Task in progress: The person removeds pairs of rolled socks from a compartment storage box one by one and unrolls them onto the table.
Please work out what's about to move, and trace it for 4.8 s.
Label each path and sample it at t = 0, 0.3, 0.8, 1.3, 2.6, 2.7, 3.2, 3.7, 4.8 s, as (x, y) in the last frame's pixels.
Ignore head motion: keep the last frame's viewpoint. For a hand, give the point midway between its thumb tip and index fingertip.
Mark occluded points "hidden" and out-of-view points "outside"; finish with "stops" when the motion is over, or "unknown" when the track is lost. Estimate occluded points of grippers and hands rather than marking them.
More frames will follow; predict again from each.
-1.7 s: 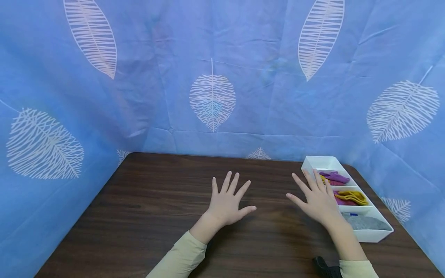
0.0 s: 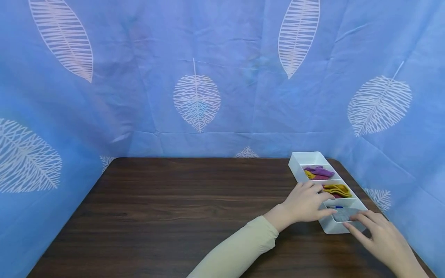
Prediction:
gray sock with blue logo: (347, 215) (347, 215) (349, 214) (351, 213) (356, 199) (354, 199) (345, 192) (312, 182) (221, 169)
gray sock with blue logo: hidden hidden hidden hidden (350, 208) (349, 208) (342, 202) (309, 190) (222, 176)
left hand: (340, 207) (348, 215) (346, 216) (342, 211) (341, 199) (340, 197) (331, 184) (303, 174) (215, 166)

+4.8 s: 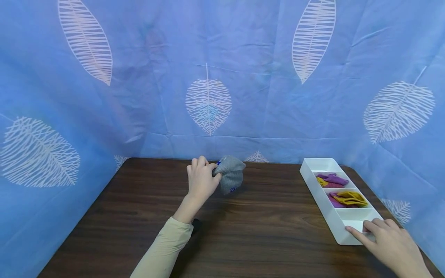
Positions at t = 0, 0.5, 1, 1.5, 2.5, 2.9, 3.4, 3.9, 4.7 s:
gray sock with blue logo: (231, 172) (188, 174) (177, 182) (187, 191) (191, 198) (192, 199) (185, 200) (185, 199) (183, 204)
gray sock with blue logo: (231, 179) (188, 181) (177, 188) (186, 197) (191, 202) (192, 203) (186, 205) (185, 206) hidden
left hand: (224, 169) (181, 173) (170, 182) (181, 192) (188, 198) (190, 197) (187, 199) (185, 210) (199, 234)
right hand: (361, 232) (361, 234) (359, 233) (356, 227) (253, 205) (217, 210) (194, 201) (192, 199) (190, 203)

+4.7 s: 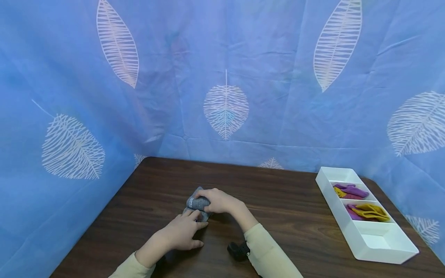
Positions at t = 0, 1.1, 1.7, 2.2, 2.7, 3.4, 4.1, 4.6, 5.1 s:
gray sock with blue logo: (197, 205) (200, 204) (201, 203) (204, 202) (207, 204) (214, 205) (214, 205) (210, 205) (197, 200)
right hand: (203, 204) (208, 193) (211, 193) (220, 185) (223, 189) (230, 181) (227, 184) (225, 188) (219, 187)

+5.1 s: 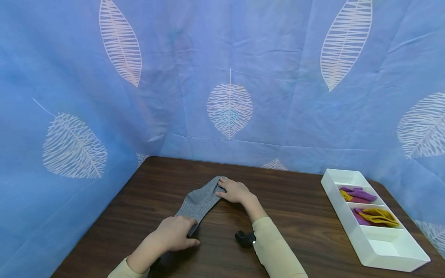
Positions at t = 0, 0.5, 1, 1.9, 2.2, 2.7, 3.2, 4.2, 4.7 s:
gray sock with blue logo: (199, 201) (185, 195) (180, 193) (166, 196) (162, 195) (162, 193) (163, 191) (165, 185) (174, 183)
left hand: (202, 234) (178, 218) (171, 197) (171, 188) (169, 186) (167, 183) unknown
right hand: (222, 188) (217, 196) (207, 220) (156, 239) (143, 239) (143, 239) (144, 237) (152, 223) (164, 227)

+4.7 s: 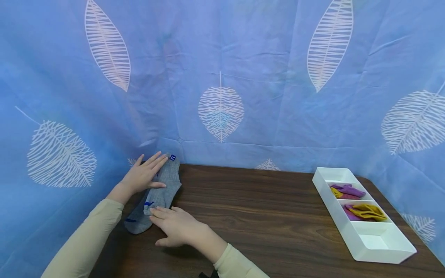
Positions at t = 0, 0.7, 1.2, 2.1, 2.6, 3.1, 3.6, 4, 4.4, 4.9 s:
gray sock with blue logo: (165, 188) (178, 199) (177, 204) (170, 208) stops
left hand: (172, 173) (183, 185) (182, 189) (177, 192) (177, 188) (189, 184) (218, 186) (244, 187) (264, 187) (301, 191)
right hand: (157, 232) (171, 244) (169, 248) (158, 252) (166, 238) (195, 233) (235, 228) (269, 223) (301, 222) (338, 231)

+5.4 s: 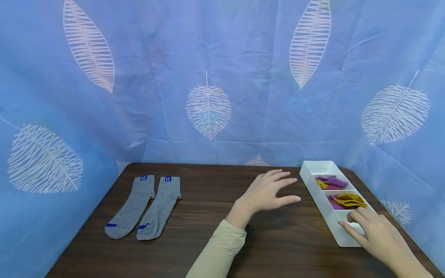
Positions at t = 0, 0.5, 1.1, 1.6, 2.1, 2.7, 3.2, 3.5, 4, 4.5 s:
yellow and purple sock bundle: (348, 201) (348, 201) (348, 201) (348, 201) (349, 201) (352, 201) (353, 200) (353, 198) (356, 194) (345, 187)
left hand: (303, 189) (313, 191) (331, 199) (344, 201) (347, 201) (344, 204) (345, 205) (346, 204) (353, 195) (341, 188)
right hand: (347, 225) (357, 230) (358, 233) stops

